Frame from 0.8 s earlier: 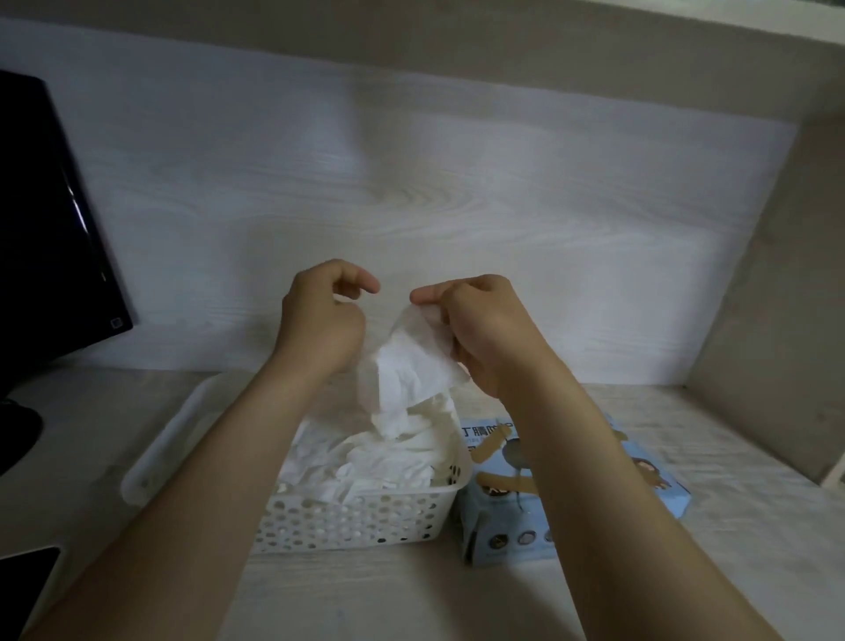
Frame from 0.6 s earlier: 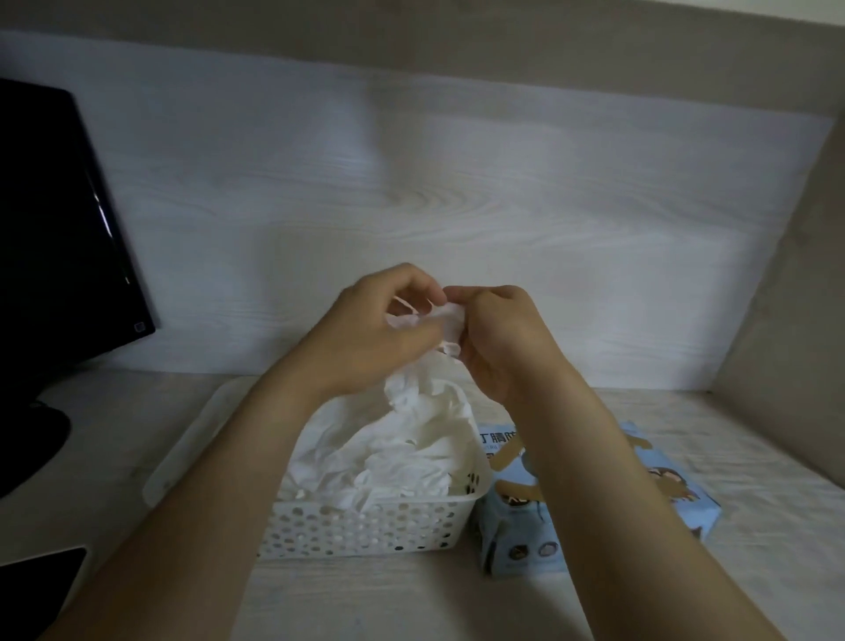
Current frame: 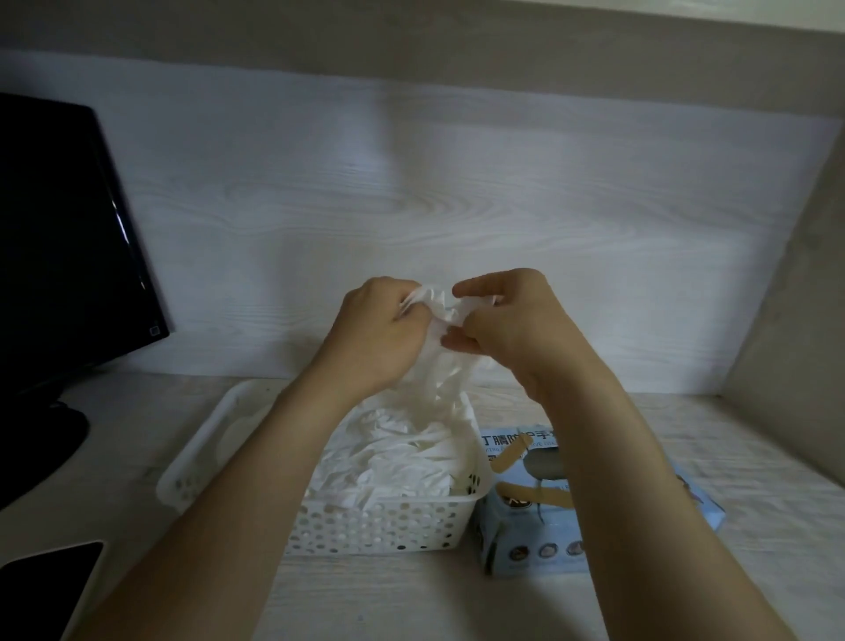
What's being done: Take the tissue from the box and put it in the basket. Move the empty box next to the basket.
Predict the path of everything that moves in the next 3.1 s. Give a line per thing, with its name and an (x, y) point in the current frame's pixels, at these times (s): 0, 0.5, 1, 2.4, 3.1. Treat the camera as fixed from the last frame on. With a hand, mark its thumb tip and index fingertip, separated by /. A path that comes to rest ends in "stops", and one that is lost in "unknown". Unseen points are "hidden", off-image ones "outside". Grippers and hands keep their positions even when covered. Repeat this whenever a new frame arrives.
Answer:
white tissue-like disposable glove: (438, 346) (431, 340) (391, 402) (384, 430) (384, 430)
light blue cardboard box: (574, 497) (574, 497) (574, 497) (583, 507) (582, 456)
left hand: (418, 303)/(428, 320) (381, 297)/(410, 297) (330, 351)/(340, 365) (548, 552)/(514, 470) (513, 543)/(536, 411)
right hand: (466, 328)/(459, 303) (453, 309)/(461, 327) (409, 376)/(416, 383) (598, 485)/(585, 491) (615, 503)/(584, 491)

